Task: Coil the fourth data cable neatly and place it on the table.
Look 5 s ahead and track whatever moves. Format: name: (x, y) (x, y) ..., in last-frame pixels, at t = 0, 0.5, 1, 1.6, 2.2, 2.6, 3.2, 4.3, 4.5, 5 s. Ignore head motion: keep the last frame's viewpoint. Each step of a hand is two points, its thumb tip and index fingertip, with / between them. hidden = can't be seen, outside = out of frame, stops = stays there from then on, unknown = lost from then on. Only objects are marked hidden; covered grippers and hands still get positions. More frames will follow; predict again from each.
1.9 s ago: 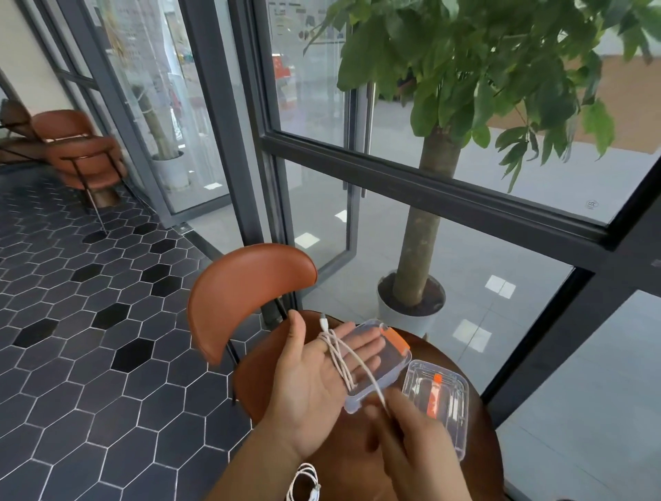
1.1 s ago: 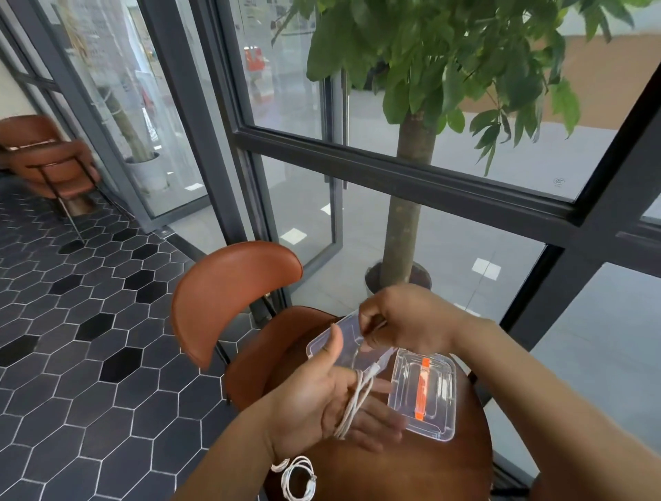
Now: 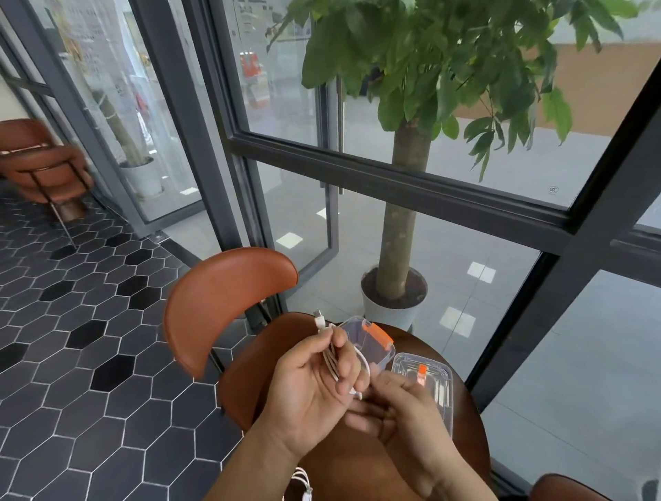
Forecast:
white data cable: (343, 362) (352, 382) (365, 358) (383, 341) (379, 366) (373, 367) (381, 374) (372, 386) stops
left hand: (337, 332)/(348, 345) (357, 350)/(368, 368) (382, 332)/(380, 358) (374, 333)/(390, 343) (370, 352)/(380, 364) (363, 354)/(372, 363) (372, 368)/(384, 373) (361, 374)/(365, 386) (365, 377)/(373, 377) (362, 374)/(376, 380)
right hand: (364, 374)/(351, 390) (363, 380)/(359, 378) (385, 362)/(380, 358) (414, 343)/(416, 337) (387, 376)/(379, 365) (386, 366)/(378, 348) (401, 354)/(392, 353) (374, 375)/(371, 365) (378, 378)/(373, 365) (368, 381)/(380, 360)

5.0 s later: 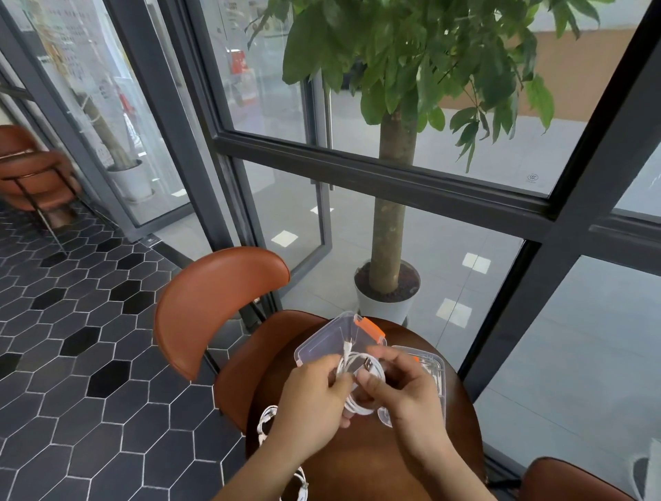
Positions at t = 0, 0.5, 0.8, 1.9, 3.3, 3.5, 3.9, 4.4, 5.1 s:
white data cable: (360, 382) (357, 385) (356, 388) (348, 396) (357, 402) (361, 400) (370, 397) (357, 396) (351, 407)
left hand: (348, 368)/(361, 374) (344, 370)/(356, 338) (346, 373)/(355, 344) (335, 385)/(347, 358) (346, 375)/(357, 371) (348, 381)/(357, 368) (356, 389)/(368, 377) (346, 387)/(343, 372) (342, 396)/(343, 380)
right hand: (352, 375)/(365, 353) (355, 363)/(353, 357) (349, 378)/(349, 365) (367, 387)/(352, 379) (351, 408)/(363, 384) (367, 397)/(359, 377) (371, 382)/(381, 380) (358, 390)/(362, 373) (362, 402)/(363, 386)

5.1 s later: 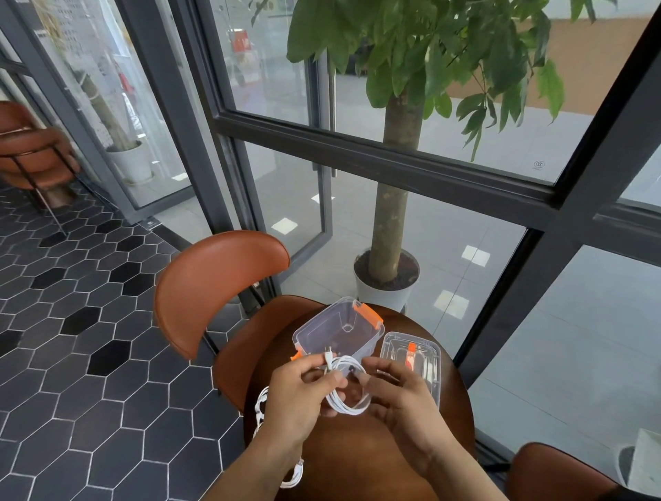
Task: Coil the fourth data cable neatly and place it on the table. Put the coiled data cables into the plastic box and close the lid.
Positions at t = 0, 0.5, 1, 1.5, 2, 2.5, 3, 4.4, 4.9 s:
white data cable: (348, 385) (341, 389) (331, 439) (315, 452) (323, 446) (327, 447) (334, 436) (353, 319) (346, 329)
white data cable: (293, 472) (293, 472) (293, 472) (293, 472) (286, 467) (290, 468) (292, 454) (326, 339) (337, 354)
left hand: (340, 374)/(341, 360) (327, 381)/(331, 369) (320, 430)/(322, 418) (291, 456)/(291, 448) (283, 465)/(267, 479) (281, 477)/(280, 493) (283, 464)/(281, 469) (312, 325)/(312, 328) (321, 336)/(325, 335)
right hand: (359, 380)/(361, 366) (372, 368)/(356, 376) (338, 435)/(330, 434) (318, 442)/(313, 448) (324, 432)/(321, 434) (329, 434)/(326, 433) (338, 423)/(334, 423) (357, 309)/(355, 316) (360, 318)/(355, 315)

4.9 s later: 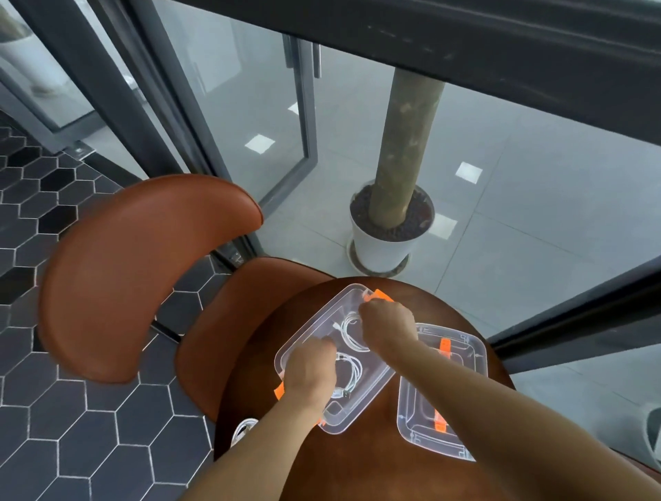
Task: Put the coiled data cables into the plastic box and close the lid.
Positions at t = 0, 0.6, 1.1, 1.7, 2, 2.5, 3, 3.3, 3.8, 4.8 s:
white data cable: (354, 332) (351, 348) (351, 349) stops
white data cable: (344, 374) (345, 385) (345, 387) (335, 392) stops
white data cable: outside outside outside outside outside outside (251, 500) outside (183, 500) (337, 382)
white data cable: (245, 431) (245, 431) (245, 431) (245, 431) (245, 431) (250, 438) (259, 431) (255, 432) (236, 424) (352, 337)
left hand: (320, 354)/(325, 348) (317, 357)/(325, 351) (326, 355)/(339, 337) (289, 407)/(287, 389) (242, 481)/(242, 470) outside (237, 489)/(228, 484) (221, 494)/(221, 497) (165, 494)/(163, 491) (319, 356)/(322, 351)
right hand: (377, 321)/(367, 312) (358, 331)/(353, 318) (357, 336)/(353, 328) (353, 367)/(341, 359) (322, 444)/(312, 437) (249, 477)/(247, 464) (254, 437)/(264, 427) (260, 431)/(261, 428) (240, 423)/(249, 415) (371, 324)/(364, 304)

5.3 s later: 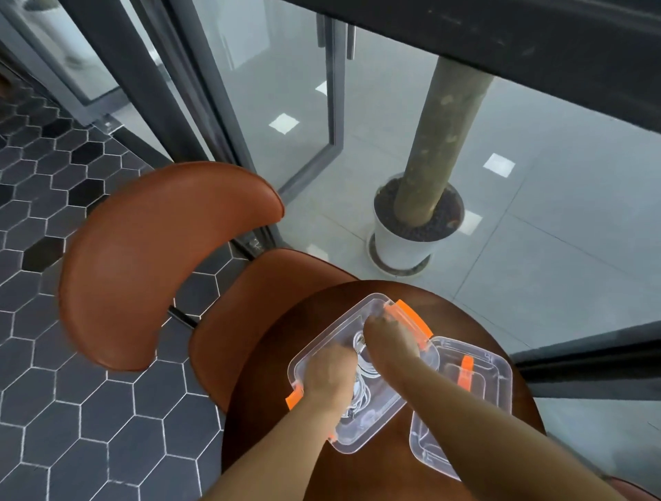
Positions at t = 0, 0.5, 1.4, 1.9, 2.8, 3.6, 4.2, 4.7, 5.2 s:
white data cable: (354, 393) (357, 400) outside stops
white data cable: (366, 351) (368, 356) (383, 425) stops
clear plastic box with orange latches: (358, 371) (358, 371) (366, 374) (358, 384) (368, 422) (385, 426) (388, 425) stops
clear lid with orange handle: (462, 406) (462, 406) (461, 408) (460, 406) (411, 403) (386, 409) stops
left hand: (325, 361)/(336, 356) (343, 367)/(343, 362) (317, 344)/(314, 330) (305, 368)/(305, 357) (340, 459)/(340, 446) (348, 427)/(342, 417) (362, 330)/(334, 310) (366, 341)/(363, 324) (364, 342)/(358, 326)
right hand: (377, 338)/(377, 308) (373, 348)/(368, 325) (506, 433)/(515, 437) (509, 448)/(512, 448) (367, 460)/(380, 447) (432, 415)/(444, 400) (432, 464)/(435, 465) (417, 495)/outside (414, 490)/(417, 492)

